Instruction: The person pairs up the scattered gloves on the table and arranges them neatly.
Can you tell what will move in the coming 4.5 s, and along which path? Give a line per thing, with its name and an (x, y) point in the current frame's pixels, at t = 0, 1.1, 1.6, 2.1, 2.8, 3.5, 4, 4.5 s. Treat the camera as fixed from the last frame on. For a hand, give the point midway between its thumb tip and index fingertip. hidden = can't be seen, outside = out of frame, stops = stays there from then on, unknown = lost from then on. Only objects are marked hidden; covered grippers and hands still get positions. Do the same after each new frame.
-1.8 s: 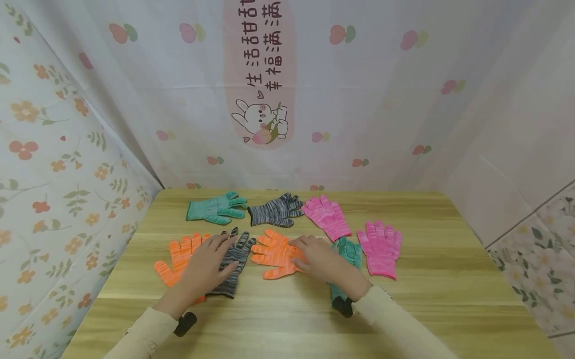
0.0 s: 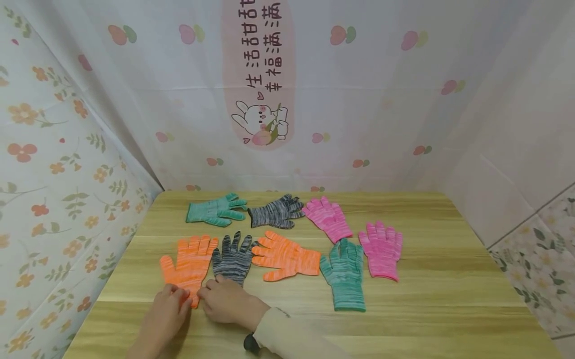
orange knit glove: (190, 270) (188, 270) (183, 270) (184, 271) (166, 282) stops
gray striped glove: (232, 262) (249, 265) stops
left hand: (191, 300) (186, 301) (178, 298) stops
right hand: (202, 301) (210, 306) (197, 303) (197, 306) (234, 275) (297, 260) unknown

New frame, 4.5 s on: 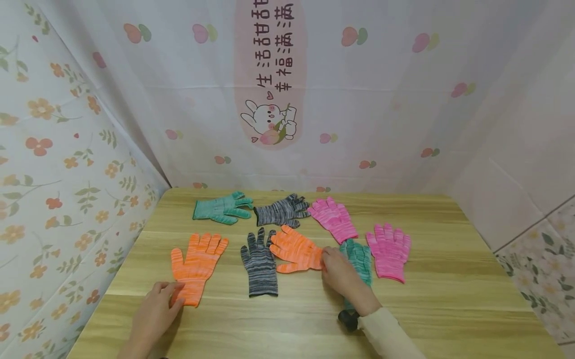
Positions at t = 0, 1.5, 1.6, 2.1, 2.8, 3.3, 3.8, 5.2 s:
orange knit glove: (298, 250) (302, 224) (295, 222) (230, 228) (194, 248) (197, 256) (195, 259) (194, 265)
right hand: (328, 267) (312, 210) (304, 207) (235, 207) (196, 247) (188, 281) (186, 285) (195, 302)

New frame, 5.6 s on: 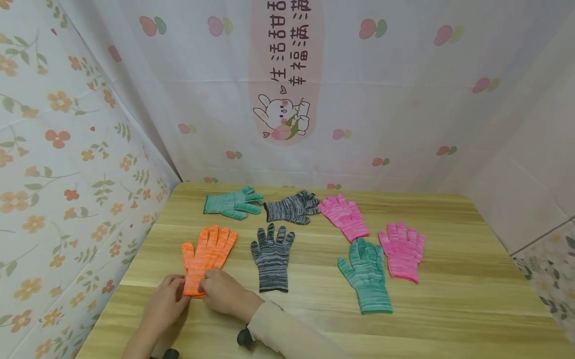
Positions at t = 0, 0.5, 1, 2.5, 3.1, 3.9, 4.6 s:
gray striped glove: (272, 258) (272, 258) (272, 258) (272, 258) (269, 262) (264, 267) (264, 267)
left hand: (190, 292) (187, 276) (201, 276) (248, 281) (259, 285) (256, 288) (255, 289)
right hand: (205, 297) (209, 302) (208, 304) (281, 263) (282, 278) (296, 237) (291, 230)

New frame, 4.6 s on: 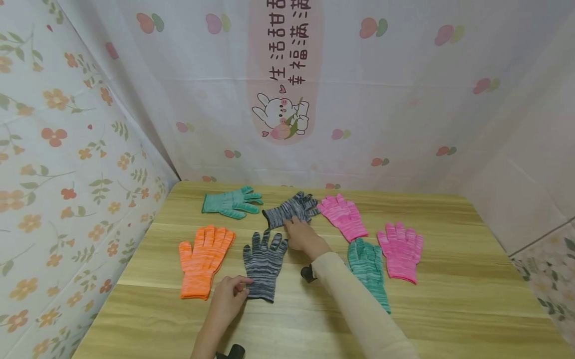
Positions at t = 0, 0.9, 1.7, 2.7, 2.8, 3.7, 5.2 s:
gray striped glove: (291, 210) (310, 221) (298, 219) (303, 232) (303, 226) (265, 243) (264, 258)
right hand: (289, 230) (297, 232) (307, 222) (299, 216) (300, 214) (248, 263) (268, 293)

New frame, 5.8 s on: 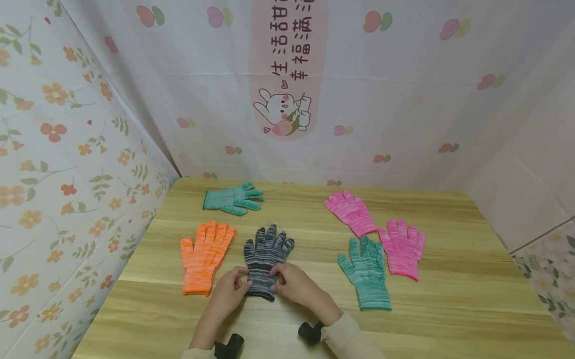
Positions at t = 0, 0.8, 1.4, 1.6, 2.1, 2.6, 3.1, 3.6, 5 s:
green knit glove: (366, 272) (366, 272) (366, 272) (366, 272) (366, 272) (366, 272) (366, 272) (366, 268) (328, 268)
left hand: (253, 279) (253, 277) (258, 279) (262, 288) (252, 289) (255, 290) (256, 288) (285, 286) (319, 296)
right hand: (273, 283) (271, 281) (270, 280) (271, 280) (271, 278) (276, 271) (355, 268) (379, 287) (346, 264)

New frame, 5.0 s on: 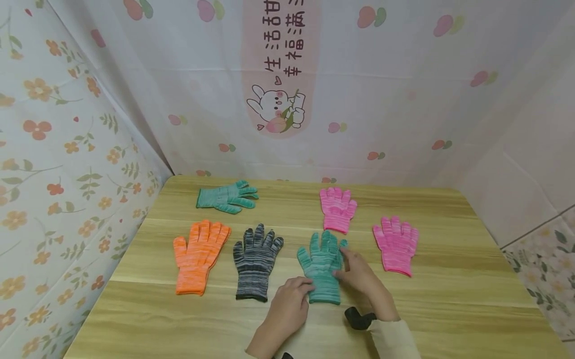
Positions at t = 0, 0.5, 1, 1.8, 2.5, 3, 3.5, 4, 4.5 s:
green knit glove: (226, 196) (226, 196) (226, 196) (226, 196) (226, 196) (227, 197) (235, 196) (243, 191) (273, 207)
left hand: (314, 294) (313, 292) (313, 293) (260, 222) (214, 211) (216, 212) (225, 205) (232, 189) (271, 170)
right hand: (341, 261) (339, 263) (337, 274) (335, 287) stops

